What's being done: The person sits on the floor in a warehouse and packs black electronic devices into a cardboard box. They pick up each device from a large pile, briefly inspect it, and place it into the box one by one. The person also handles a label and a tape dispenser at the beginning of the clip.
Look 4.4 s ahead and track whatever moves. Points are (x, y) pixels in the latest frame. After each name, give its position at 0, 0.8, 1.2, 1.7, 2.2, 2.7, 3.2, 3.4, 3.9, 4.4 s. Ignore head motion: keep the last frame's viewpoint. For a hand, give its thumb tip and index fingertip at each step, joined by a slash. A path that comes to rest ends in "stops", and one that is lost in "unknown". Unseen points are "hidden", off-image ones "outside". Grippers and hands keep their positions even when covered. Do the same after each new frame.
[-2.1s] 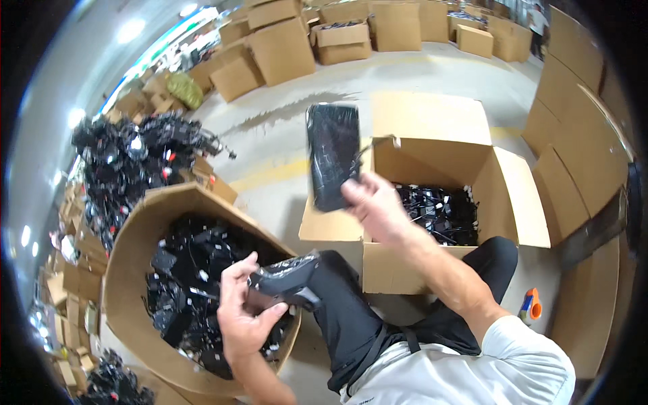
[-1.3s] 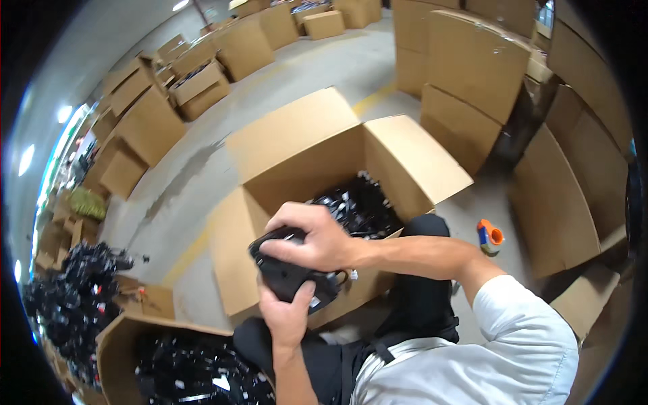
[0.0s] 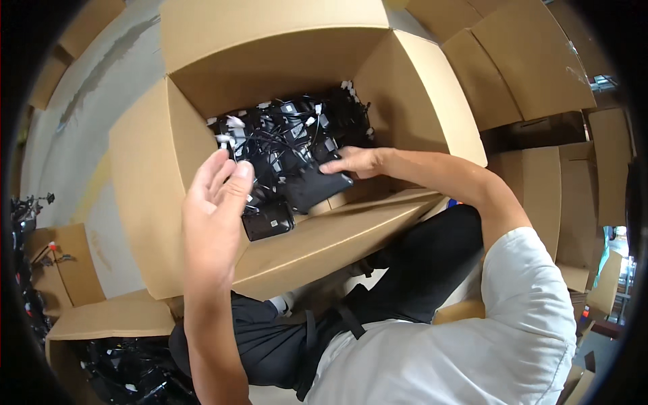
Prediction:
black display unit with bracket: (317, 185) hidden hidden hidden hidden hidden hidden (316, 203) stops
black display unit with film-covered screen: hidden outside outside outside hidden hidden hidden hidden (373, 186) (367, 193)
black display unit with bracket and white label: hidden hidden hidden hidden outside outside outside (292, 393) (361, 175) (360, 186)
left hand: (246, 160)/(227, 152) (134, 376)/(114, 368) outside outside outside unknown
right hand: (324, 170)/(321, 169) (351, 170)/(355, 159) (284, 176)/(283, 163) outside outside/(134, 369) outside outside (584, 208)/(306, 214) (368, 158)/(374, 157) (369, 184)/(378, 168)

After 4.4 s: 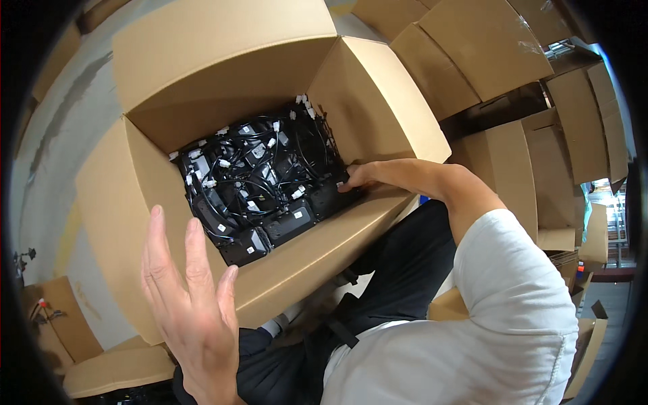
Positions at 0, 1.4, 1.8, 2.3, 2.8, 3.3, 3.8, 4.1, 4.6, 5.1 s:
left hand: (224, 277)/(194, 225) (245, 280)/(219, 230) (257, 274)/(232, 247) outside outside outside outside outside unknown
right hand: (338, 193)/(345, 176) (340, 208)/(336, 179) (314, 174)/(301, 161) (324, 149)/(331, 143) (283, 234)/(263, 217) (321, 207)/(314, 195) (311, 225)/(307, 212) (271, 329)/(240, 314) outside outside

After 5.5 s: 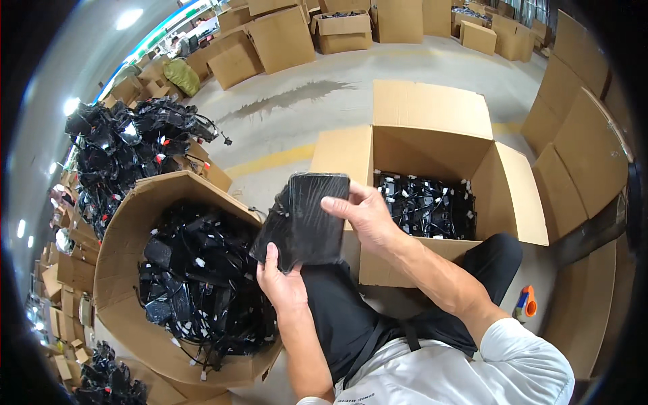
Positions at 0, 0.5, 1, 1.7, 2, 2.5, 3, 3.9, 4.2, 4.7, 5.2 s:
black display unit with film-covered screen: (318, 218) (345, 214) (407, 114) (460, 170) (462, 185) (462, 185) (466, 197) (466, 197) (466, 197) (466, 197) hidden
black display unit with cable: (273, 235) (342, 206) (430, 184) (470, 174) (470, 181) (468, 183) (468, 183) hidden hidden hidden hidden
black display unit with film-covered screen: hidden hidden hidden hidden hidden hidden hidden (273, 221) (296, 197) (264, 186) hidden
black display unit with bracket and white label: hidden hidden hidden hidden hidden hidden hidden hidden (205, 234) (274, 214) (416, 159)
left hand: (270, 244)/(269, 235) (300, 224)/(316, 213) (401, 122)/(393, 110) (465, 176)/(462, 175) (465, 191)/(449, 188) (467, 183)/(447, 181) (297, 174)/(296, 171) (212, 243)/(192, 229) (217, 229)/(210, 232) (240, 219)/(230, 199) (357, 152)/(369, 148)
right hand: (325, 201)/(318, 185) (353, 225)/(351, 193) (437, 108)/(428, 116) (472, 206)/(479, 203) (482, 211)/(483, 201) (470, 219)/(469, 208) (456, 226)/(453, 214) (281, 204)/(283, 200) (312, 185)/(313, 169) (319, 174)/(305, 161) (441, 138)/(433, 115)

